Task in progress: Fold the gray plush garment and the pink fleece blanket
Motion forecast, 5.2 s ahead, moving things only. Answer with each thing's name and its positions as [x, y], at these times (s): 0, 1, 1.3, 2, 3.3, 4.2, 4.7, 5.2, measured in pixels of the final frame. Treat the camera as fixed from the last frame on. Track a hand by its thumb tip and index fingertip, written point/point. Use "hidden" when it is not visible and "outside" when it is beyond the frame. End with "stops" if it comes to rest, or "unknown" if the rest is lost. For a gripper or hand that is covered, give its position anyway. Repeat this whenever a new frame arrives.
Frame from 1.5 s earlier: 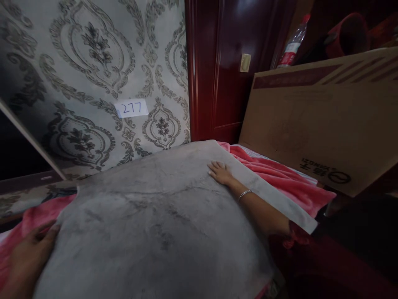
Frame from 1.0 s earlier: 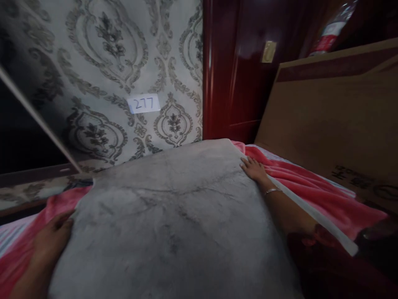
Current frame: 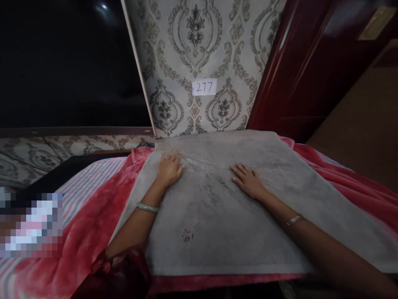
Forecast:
gray plush garment: [221, 191] [230, 187] [236, 190] [242, 199] [223, 198] [211, 192] [213, 192] [217, 192]
left hand: [182, 166]/[182, 156] [194, 179]/[195, 168] [200, 210]/[203, 192] [204, 245]/[204, 211] [168, 178]/[165, 167] [173, 178]/[168, 169] [171, 179]/[170, 170] [168, 172]/[167, 164]
right hand: [231, 177]/[229, 168] [238, 285]/[216, 249] [235, 247]/[223, 218] [212, 249]/[203, 219] [176, 287]/[160, 256] unknown

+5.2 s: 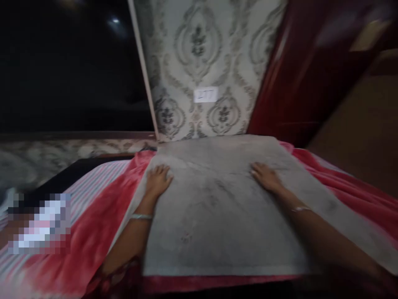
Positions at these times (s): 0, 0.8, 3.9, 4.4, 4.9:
gray plush garment: [218, 195] [214, 188] [231, 194] [227, 194] [219, 193]
left hand: [171, 175]/[169, 167] [172, 172]/[168, 165] [148, 161]/[145, 158] [152, 162]/[150, 158] [152, 161]/[150, 157]
right hand: [238, 179]/[236, 172] [268, 166]/[268, 160] [309, 163]/[311, 159] [303, 163]/[303, 159] [301, 160]/[299, 159]

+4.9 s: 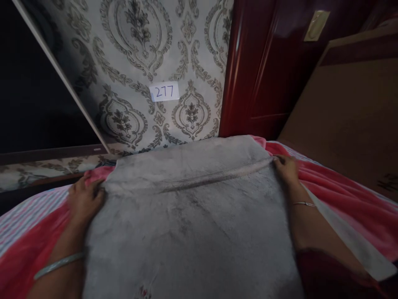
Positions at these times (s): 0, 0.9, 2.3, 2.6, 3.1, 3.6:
gray plush garment: [193, 212] [200, 213] [213, 232] [213, 230] [206, 229] [198, 232]
left hand: [102, 186]/[102, 180] [126, 186]/[127, 183] [77, 285]/[77, 267] [71, 288]/[85, 265] [65, 286]/[84, 257] [73, 283]/[92, 258]
right hand: [274, 158]/[272, 156] [240, 168]/[238, 168] [310, 214]/[302, 202] [312, 213]/[306, 204] [314, 212]/[307, 200] [315, 212]/[307, 198]

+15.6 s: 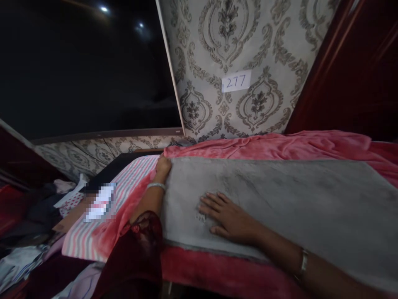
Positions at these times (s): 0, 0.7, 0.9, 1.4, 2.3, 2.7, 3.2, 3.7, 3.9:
gray plush garment: [264, 203] [277, 202] [277, 206] [278, 204] [229, 181] [233, 183] [232, 186] [235, 187] [234, 194]
left hand: [171, 158]/[167, 155] [194, 175]/[192, 163] [183, 191]/[183, 177] [164, 209]/[166, 194] [288, 196]/[289, 182] [314, 206]/[317, 190] [311, 208]/[317, 187] [314, 210]/[309, 184] [290, 187]/[283, 172]
right hand: [209, 232]/[198, 207] [210, 231]/[202, 201] [211, 230]/[202, 203] [211, 234]/[204, 203] [350, 204]/[348, 183] outside [355, 151]/[357, 155] [355, 154]/[350, 157] [355, 155]/[352, 158]

